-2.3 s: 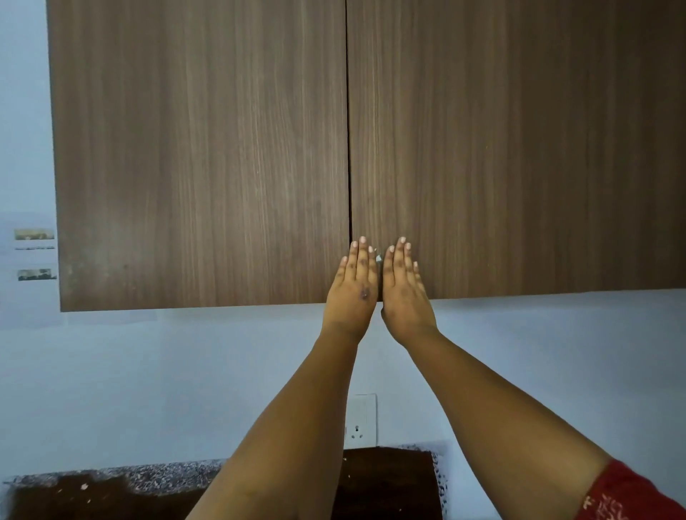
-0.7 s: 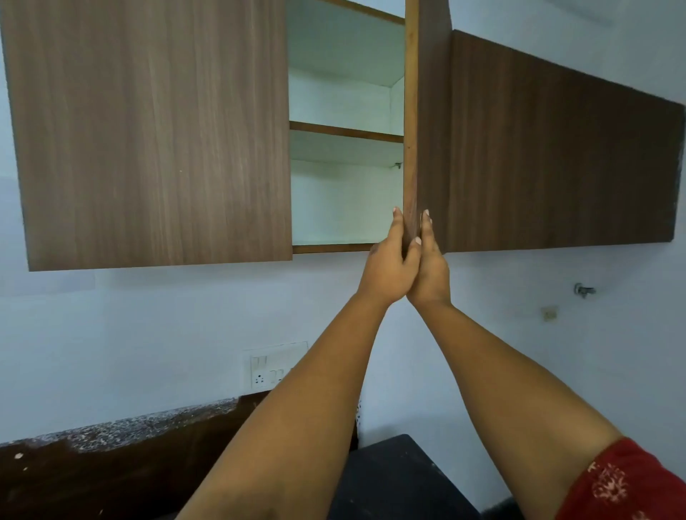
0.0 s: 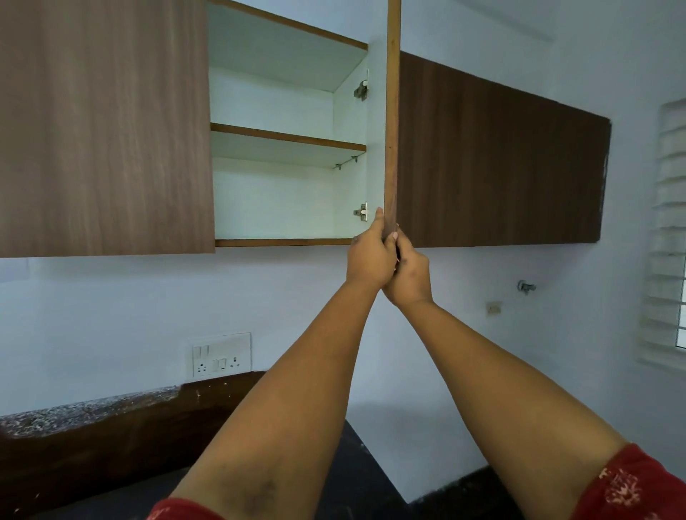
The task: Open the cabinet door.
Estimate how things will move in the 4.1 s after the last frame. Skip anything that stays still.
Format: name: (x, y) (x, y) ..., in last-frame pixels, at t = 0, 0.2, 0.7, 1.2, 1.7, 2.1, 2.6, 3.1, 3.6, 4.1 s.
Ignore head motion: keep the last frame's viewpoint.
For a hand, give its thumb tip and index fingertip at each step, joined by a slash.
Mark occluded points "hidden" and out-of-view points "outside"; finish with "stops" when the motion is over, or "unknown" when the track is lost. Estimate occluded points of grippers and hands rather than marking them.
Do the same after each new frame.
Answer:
wooden cabinet door: (386, 107) (389, 101) (414, 117) (426, 118) (424, 152) stops
wooden cabinet door: (105, 123) (105, 123) (105, 123) (105, 123) (105, 123) (105, 123) (105, 123) (105, 123) (86, 129) (35, 94)
left hand: (390, 229)/(379, 205) (411, 236)/(409, 224) (490, 265)/(489, 251) (491, 269)/(480, 245) (376, 245)/(372, 220) (227, 251)/(226, 214) (161, 252)/(155, 212) (182, 255)/(167, 222) (194, 252)/(155, 223) (141, 253)/(84, 223)
right hand: (398, 234)/(378, 231) (412, 242)/(405, 229) (487, 241)/(474, 240) (492, 272)/(499, 237) (389, 244)/(398, 220) (261, 250)/(274, 230) (179, 243)/(218, 218) (200, 228)/(216, 225) (193, 227)/(210, 225) (118, 230)/(146, 226)

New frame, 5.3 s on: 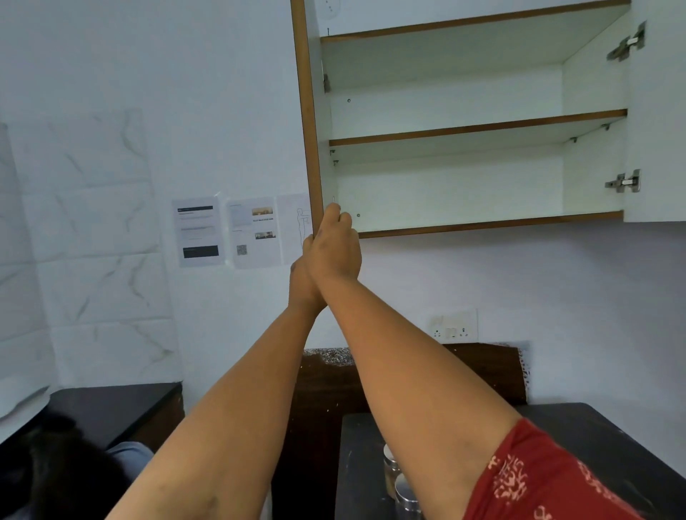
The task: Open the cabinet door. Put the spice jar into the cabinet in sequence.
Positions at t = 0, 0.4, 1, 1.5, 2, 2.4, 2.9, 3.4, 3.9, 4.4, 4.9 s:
wooden cabinet door: (313, 113) (299, 130) (312, 238) stops
steel-lidded glass jar of cloves: hidden hidden hidden (479, 490) (479, 490) (479, 490) (481, 488) (487, 421) (483, 413) (481, 404) (478, 405)
right hand: (318, 233)/(328, 216) (273, 242)/(283, 227) (310, 267)/(330, 263) (497, 430)/(497, 439) (496, 514)/outside (484, 487)/(496, 465) (473, 487)/(483, 459) (480, 389)/(485, 411) (470, 393)/(474, 403) stops

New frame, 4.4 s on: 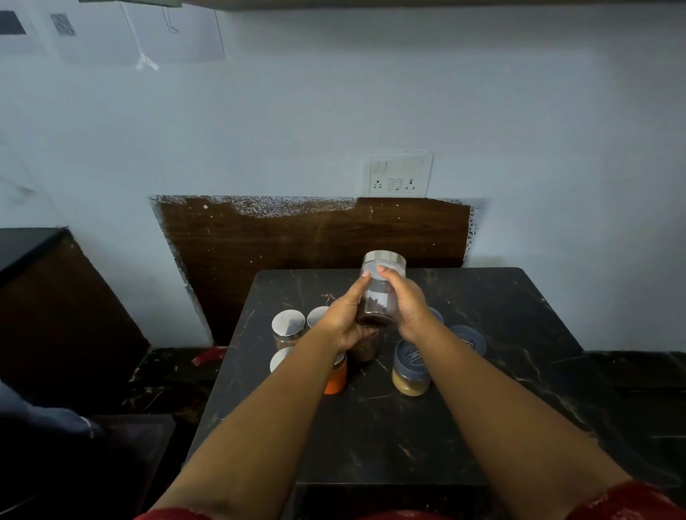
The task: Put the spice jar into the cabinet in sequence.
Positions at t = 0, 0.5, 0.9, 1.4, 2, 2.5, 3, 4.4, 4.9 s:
steel-lidded glass jar of cloves: (381, 287) (376, 289) (371, 285) (376, 269) (356, 234) (315, 77) outside outside outside
left hand: (373, 274)/(383, 286) (359, 278)/(374, 286) (348, 273)/(375, 280) (349, 257)/(375, 263) (337, 222)/(357, 229) (287, 56)/(296, 68) (252, 4)/outside (245, 24)/outside (242, 29)/outside
right hand: (374, 272)/(374, 275) (371, 271)/(370, 281) (376, 265)/(371, 280) (398, 258)/(377, 263) (335, 258)/(369, 225) (286, 102)/(333, 61) outside outside outside

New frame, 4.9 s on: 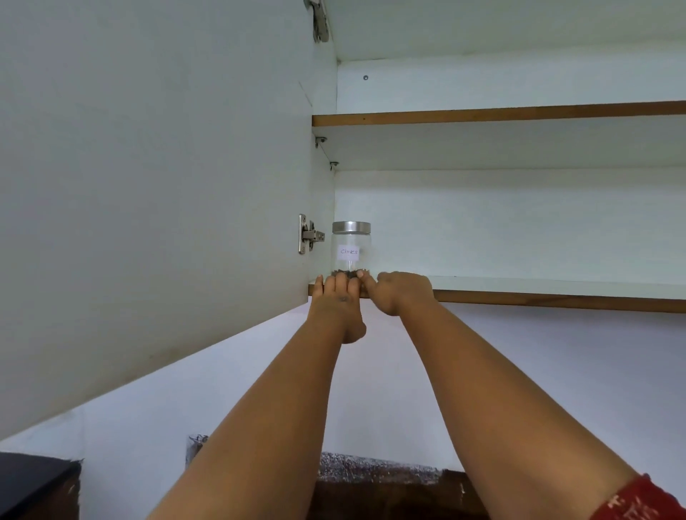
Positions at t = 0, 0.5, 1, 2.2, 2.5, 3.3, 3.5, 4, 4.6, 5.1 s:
left hand: (359, 319)/(353, 274) (408, 399)/(377, 361) outside outside outside outside outside outside outside outside
right hand: (361, 269)/(380, 282) (413, 401)/(420, 362) outside outside outside outside outside outside outside outside

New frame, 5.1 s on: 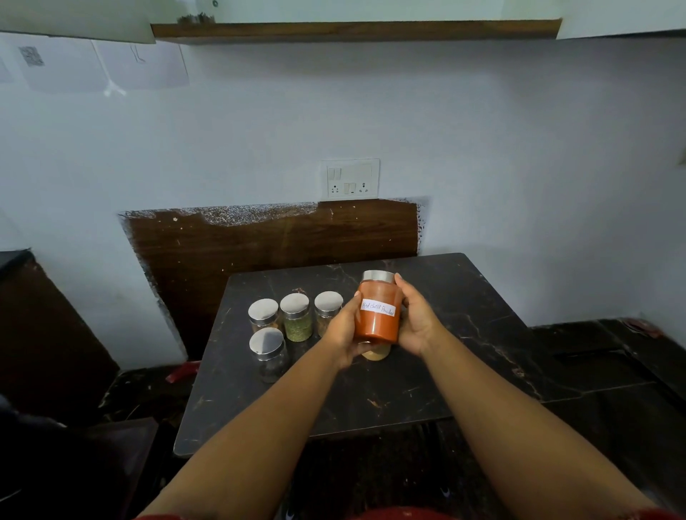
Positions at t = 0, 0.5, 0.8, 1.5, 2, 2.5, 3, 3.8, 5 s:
steel-lidded glass jar of red chilli powder: (378, 308) (371, 306) (353, 300) (311, 205) (283, 40) (258, 6) (244, 6) stops
left hand: (364, 295)/(368, 304) (353, 294)/(357, 303) (336, 290)/(346, 300) (279, 194)/(298, 199) (222, 28)/(229, 28) (211, 32)/(200, 25) (208, 37)/(198, 29) (203, 43)/(196, 26) (223, 57)/(197, 32)
right hand: (387, 280)/(383, 294) (380, 278)/(377, 292) (346, 303)/(357, 296) (284, 223)/(318, 189) (231, 46)/(274, 19) (230, 20)/outside (222, 22)/(252, 7) (220, 24)/(247, 12) (256, 68)/(264, 24)

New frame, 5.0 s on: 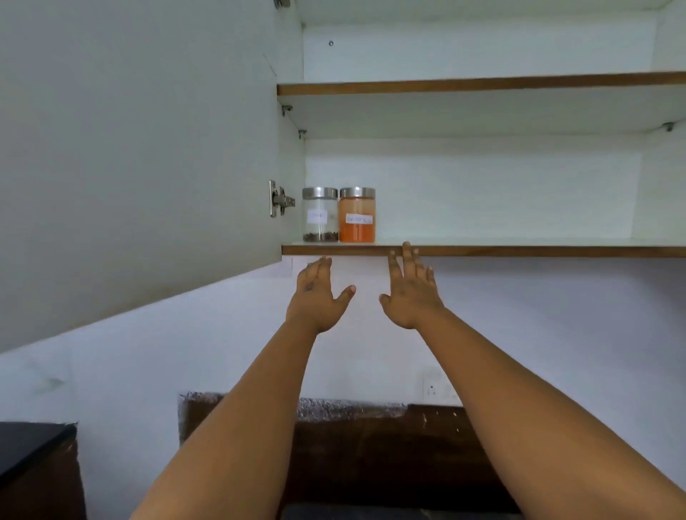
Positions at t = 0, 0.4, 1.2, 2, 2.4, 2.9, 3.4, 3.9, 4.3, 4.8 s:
left hand: (350, 283)/(325, 256) outside/(348, 500) outside outside outside outside outside outside outside outside
right hand: (382, 290)/(395, 250) outside outside outside outside outside outside outside outside outside

